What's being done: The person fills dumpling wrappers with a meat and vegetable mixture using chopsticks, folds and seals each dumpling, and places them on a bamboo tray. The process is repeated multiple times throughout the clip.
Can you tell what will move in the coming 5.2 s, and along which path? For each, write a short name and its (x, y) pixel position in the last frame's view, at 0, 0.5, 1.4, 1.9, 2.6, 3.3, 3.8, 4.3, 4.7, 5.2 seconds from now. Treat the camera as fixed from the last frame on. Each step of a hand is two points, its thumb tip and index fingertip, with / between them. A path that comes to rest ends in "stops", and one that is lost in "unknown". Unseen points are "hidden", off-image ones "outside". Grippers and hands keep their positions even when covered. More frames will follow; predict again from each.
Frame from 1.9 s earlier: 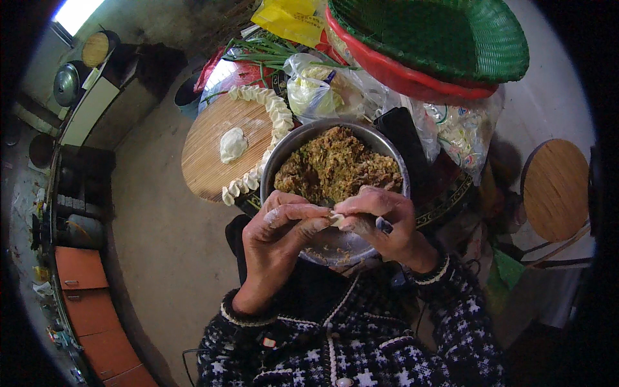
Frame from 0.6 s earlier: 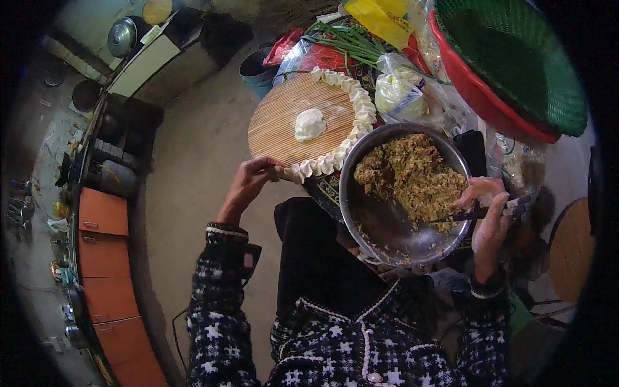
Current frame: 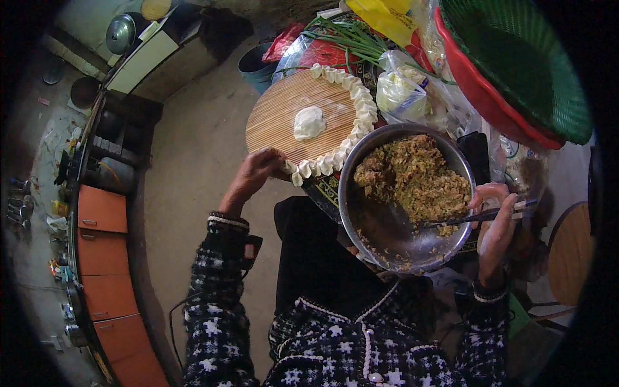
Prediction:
pair of dark chopsticks: (474, 217) (471, 220) (472, 224) (462, 242) (462, 243) (473, 214) (472, 212) (476, 228) (446, 252) (463, 217)
white dumpling wrapper: hidden hidden hidden (306, 120) (305, 123) (345, 186) (343, 188) (399, 207) (400, 196) (395, 192)
left hand: (282, 160)/(285, 161) (274, 171)/(279, 167) (293, 184)/(283, 160) (301, 137)/(295, 128) (298, 125)/(299, 121) (336, 182)/(344, 171) (339, 189)/(343, 174) (394, 212)/(396, 188) (394, 206)/(397, 181) (388, 205)/(392, 178)
right hand: (514, 193)/(481, 192) (514, 193)/(483, 199) (492, 205)/(470, 217) (449, 244)/(448, 238) (451, 247)/(449, 240) (477, 208)/(472, 211) (480, 197)/(469, 203) (499, 233)/(489, 234) (435, 290)/(446, 269) (508, 213)/(487, 221)

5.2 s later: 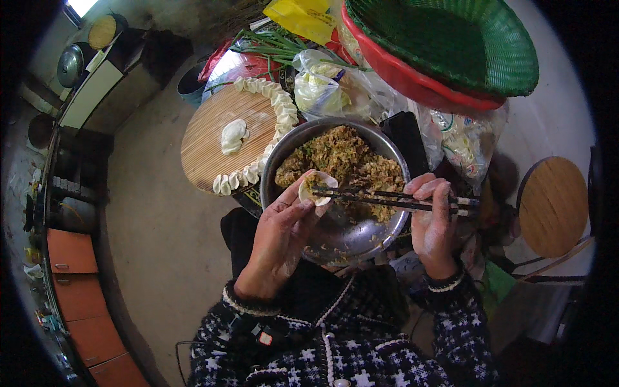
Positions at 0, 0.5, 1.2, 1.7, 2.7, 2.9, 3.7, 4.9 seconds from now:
pair of dark chopsticks: (395, 199) (395, 186) (392, 188) (392, 191) (404, 203) (390, 204) (374, 222) (381, 228)
white dumpling wrapper: (317, 188) (332, 203) (327, 198) (323, 195) (317, 199) (318, 201) (321, 213) (330, 219)
left hand: (311, 202)/(314, 174) (319, 210)/(327, 182) (316, 211)/(323, 180) (312, 211)/(321, 177) (320, 212)/(317, 187) (318, 213)/(319, 190) (318, 218)/(318, 202) (318, 229)/(318, 205)
right hand: (447, 185)/(423, 199) (445, 165)/(428, 180) (445, 165)/(425, 181) (446, 164)/(427, 182) (392, 181)/(378, 178) (350, 211)/(347, 191) (339, 221)/(341, 207) (348, 220)/(348, 213)

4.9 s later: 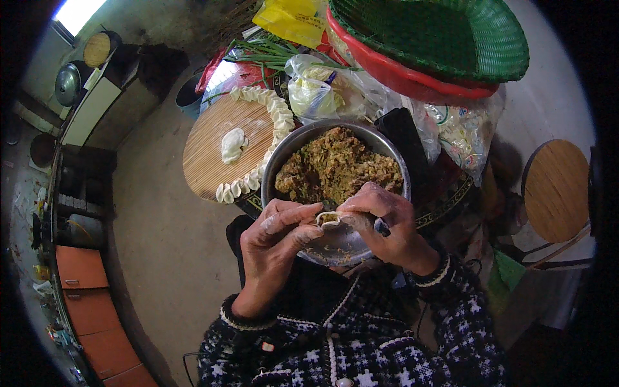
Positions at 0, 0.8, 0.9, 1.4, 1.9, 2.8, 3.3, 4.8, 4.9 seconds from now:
pair of dark chopsticks: (379, 225) (352, 242) (354, 245) (381, 214) (407, 201) (416, 196) (410, 204) (401, 192) (402, 188)
white dumpling wrapper: (329, 220) (330, 229) (330, 233) (254, 190) (214, 194) (214, 194) hidden (212, 195) (212, 195)
left hand: (318, 230)/(316, 207) (321, 226)/(320, 220) (321, 225)/(320, 222) (240, 194)/(244, 191) (211, 194)/(208, 196) (214, 198)/(205, 190) (218, 164)/(216, 161) (261, 198)/(272, 191) (268, 200)/(279, 195)
right hand: (347, 220)/(346, 212) (338, 239)/(332, 218) (337, 241)/(333, 220) (368, 198)/(349, 174) (426, 172)/(395, 177) (443, 170)/(407, 173) (416, 189)/(397, 189) (395, 183)/(392, 184) (404, 174)/(396, 180)

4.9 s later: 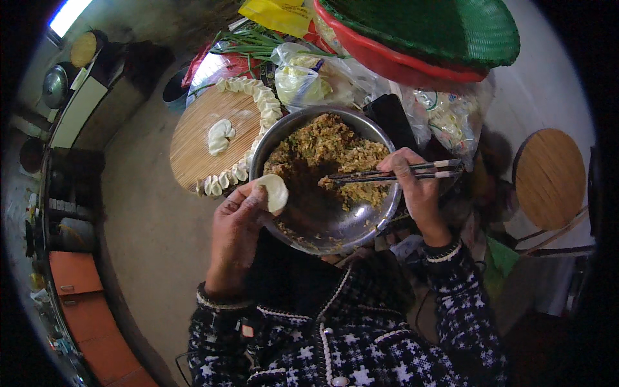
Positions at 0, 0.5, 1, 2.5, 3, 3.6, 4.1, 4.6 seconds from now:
pair of dark chopsticks: (393, 173) (381, 206) (386, 212) (384, 174) (386, 176) (394, 181) (378, 198) (368, 212)
white dumpling wrapper: (272, 193) (307, 187) (298, 178) (313, 184) (313, 182) (303, 187) (310, 200) (320, 204)
left hand: (256, 189)/(267, 184) (302, 197)/(305, 173) (294, 188)/(297, 167) (303, 198)/(309, 168) (304, 200)/(307, 167) (310, 201)/(302, 172) (315, 210)/(313, 188) (309, 205)/(311, 196)
right hand: (394, 159)/(386, 166) (391, 228)/(393, 213) (398, 228)/(394, 216) (424, 150)/(407, 170) (423, 148)/(408, 169) (378, 162)/(367, 168) (333, 206)/(337, 191) (332, 208)/(334, 197)

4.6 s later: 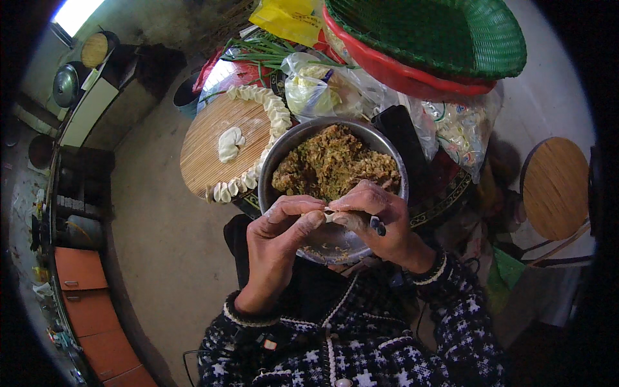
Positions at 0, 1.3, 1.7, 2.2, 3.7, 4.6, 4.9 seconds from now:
pair of dark chopsticks: (374, 223) (380, 237) (355, 253) (366, 222) (404, 199) (390, 220) (385, 213)
white dumpling wrapper: (328, 215) (331, 223) (329, 232) (327, 222) (205, 192) stops
white dumpling wrapper: hidden hidden hidden hidden hidden (226, 143) (259, 165)
left hand: (316, 216)/(319, 207) (320, 228)/(319, 215) (318, 228)/(320, 222) (317, 219)/(316, 216) (198, 194)/(198, 193) (223, 152)/(219, 152) (256, 167)/(259, 162)
right hand: (339, 219)/(341, 208) (344, 235)/(341, 223) (339, 248)/(335, 226) (330, 217)/(337, 204) (434, 166)/(405, 181) (378, 229)/(374, 221) (365, 212)/(365, 211)

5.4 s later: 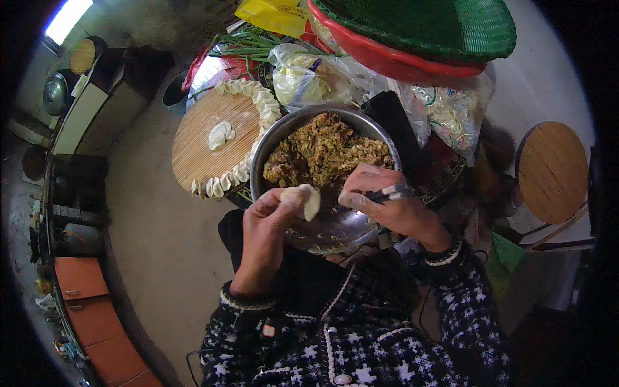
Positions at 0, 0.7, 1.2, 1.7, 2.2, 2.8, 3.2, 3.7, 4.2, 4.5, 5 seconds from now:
pair of dark chopsticks: (373, 196) (391, 191) (387, 193) (382, 187) (382, 207) (385, 189) (373, 183) (377, 176) (378, 176) (378, 179) (413, 179)
white dumpling wrapper: (304, 200) (258, 203) (254, 201) (254, 201) (297, 192) (292, 184) (301, 188) (304, 192) (304, 191) (302, 195) (297, 198)
left hand: (298, 193)/(306, 194) (254, 212)/(259, 201) (246, 205)/(254, 193) (247, 205)/(253, 192) (293, 203)/(295, 183) (290, 198)/(288, 172) (297, 206)/(296, 174) (299, 209)/(298, 174) (304, 217)/(301, 174) (313, 210)/(301, 176) (297, 204)/(297, 185)
right hand: (349, 206)/(349, 200) (381, 198)/(379, 192) (378, 200)/(378, 195) (369, 183)/(368, 184) (392, 220)/(390, 211) (425, 185)/(412, 189) (415, 154)/(396, 174) (420, 147)/(400, 167) (419, 146)/(402, 167) (418, 147)/(400, 169) (442, 137)/(420, 168)

